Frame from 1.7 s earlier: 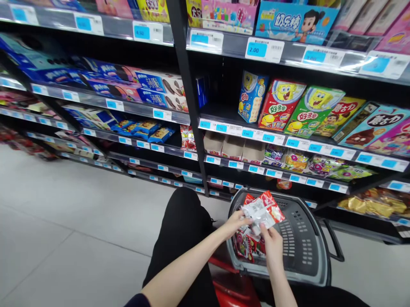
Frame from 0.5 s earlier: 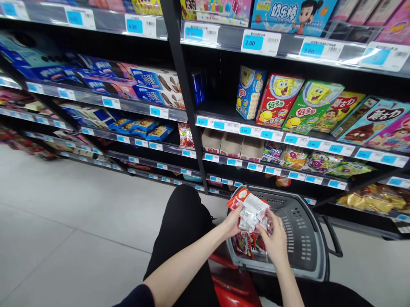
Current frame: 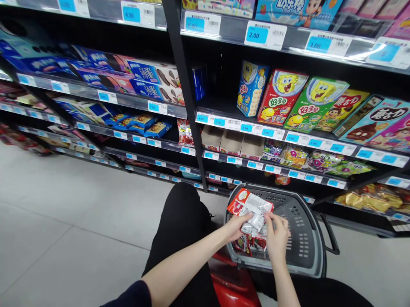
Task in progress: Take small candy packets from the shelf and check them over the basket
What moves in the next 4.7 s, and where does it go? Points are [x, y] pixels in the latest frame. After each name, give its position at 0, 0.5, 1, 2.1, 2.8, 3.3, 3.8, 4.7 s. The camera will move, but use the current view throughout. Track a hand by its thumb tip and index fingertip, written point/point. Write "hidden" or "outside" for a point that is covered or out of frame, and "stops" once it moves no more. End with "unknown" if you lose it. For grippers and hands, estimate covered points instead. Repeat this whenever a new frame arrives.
red and white candy packet: [251, 210] [265, 217] [259, 217] [262, 207] [261, 226] [260, 214] [261, 218] [265, 219]
red and white candy packet: [247, 215] [250, 201] [250, 201] [255, 211] [255, 212] [253, 199] [252, 202] [252, 223]
left hand: [254, 216]/[256, 209] [250, 216]/[252, 201] [250, 211]/[247, 214] [254, 216]/[255, 215] [250, 228]/[256, 216] [251, 216]/[250, 196] [250, 212]/[250, 212] [239, 216]/[253, 208]
right hand: [266, 217]/[265, 217] [284, 220]/[281, 223] [277, 219]/[276, 222] [261, 220]/[264, 215] [273, 224]/[277, 209] [273, 221]/[277, 210] [274, 219]/[273, 222] [284, 236]/[276, 219]

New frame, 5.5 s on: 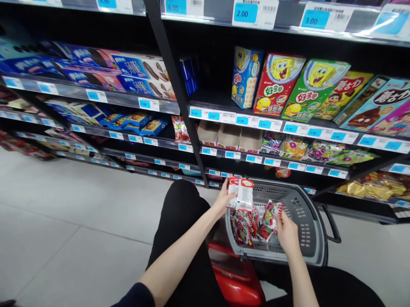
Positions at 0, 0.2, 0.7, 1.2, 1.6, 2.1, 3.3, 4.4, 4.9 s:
red and white candy packet: [272, 216] [254, 225] [253, 223] hidden hidden hidden hidden hidden hidden
red and white candy packet: [241, 194] [241, 192] [243, 190] [253, 204] [262, 213] [259, 215] [258, 232] [259, 219] [263, 217]
left hand: [239, 195]/[235, 180] [240, 198]/[238, 185] [240, 204]/[242, 186] [245, 217]/[252, 201] [251, 215]/[252, 193] [251, 214]/[250, 208] [252, 222]/[264, 240] [247, 204]/[258, 209] [249, 224]/[257, 202]
right hand: [275, 216]/[272, 214] [258, 221]/[256, 218] [249, 225]/[248, 221] [271, 210]/[267, 207] [273, 215]/[274, 206] [266, 217]/[268, 217] [269, 223]/[266, 217] [275, 222]/[274, 221] [279, 220]/[275, 209]

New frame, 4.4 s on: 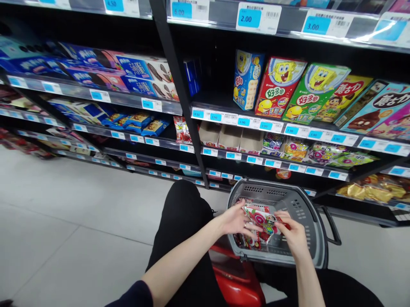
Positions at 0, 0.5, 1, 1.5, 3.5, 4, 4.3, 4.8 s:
red and white candy packet: hidden hidden hidden hidden hidden [208, 132] [220, 165] [260, 210]
left hand: [248, 205]/[258, 210] [249, 225]/[257, 203] [254, 217]/[254, 202] [250, 206]/[250, 207] unknown
right hand: [275, 222]/[275, 221] [279, 221]/[275, 210] [275, 219]/[276, 207] [274, 214]/[273, 220] [254, 220]/[252, 216] [251, 223]/[249, 218] [250, 211]/[247, 208] [262, 212]/[260, 205]

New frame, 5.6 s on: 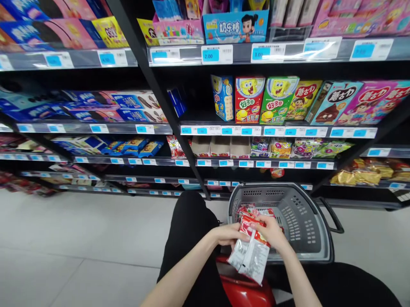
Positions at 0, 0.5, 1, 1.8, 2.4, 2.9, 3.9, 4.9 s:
red and white candy packet: [251, 251] [239, 203] [251, 209] [250, 215] [255, 214] [256, 214] [252, 211] [251, 217]
left hand: [246, 234]/[251, 233] [239, 208]/[241, 201] [239, 211]/[236, 193] [240, 213]/[240, 210] [243, 211]/[237, 222] [243, 210]/[237, 220] [245, 218]/[250, 208] [243, 211]/[243, 213]
right hand: [253, 222]/[254, 227] [252, 217]/[258, 201] [267, 212]/[264, 210] [267, 212]/[267, 210] [270, 211]/[274, 221] [270, 210]/[274, 220] [265, 213]/[270, 199] [261, 212]/[263, 219]

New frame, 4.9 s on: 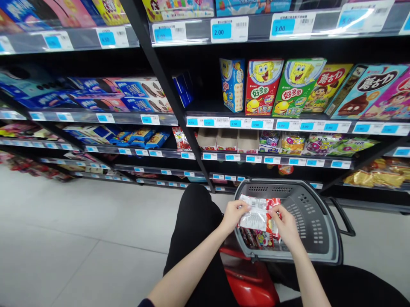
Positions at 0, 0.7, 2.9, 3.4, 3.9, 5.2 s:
red and white candy packet: [259, 214] [263, 206] hidden hidden hidden hidden
red-edged white candy packet: [181, 139] [181, 139] [171, 140] [171, 137] hidden [256, 214]
left hand: [251, 208]/[250, 209] [246, 215]/[254, 200] [182, 145]/[176, 143] [182, 141]/[179, 142] unknown
right hand: [270, 210]/[272, 217] [285, 216]/[279, 204] unknown

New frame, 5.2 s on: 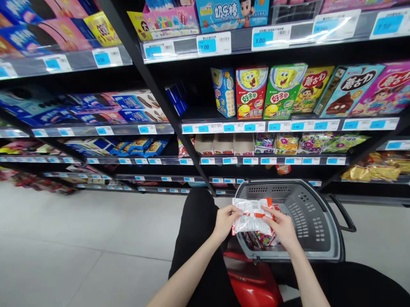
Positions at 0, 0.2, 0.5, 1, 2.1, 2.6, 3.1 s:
left hand: [241, 213]/[241, 214] [241, 210]/[238, 215] [243, 210]/[241, 217] [243, 209]/[244, 211] [242, 210]/[238, 217] [242, 209]/[240, 213] [246, 218]/[246, 221]
right hand: [264, 219]/[262, 207] [262, 223]/[260, 208] [262, 222]/[260, 209] [269, 216]/[266, 208] [266, 212]/[273, 222] [263, 215]/[265, 220] [263, 219]/[265, 226]

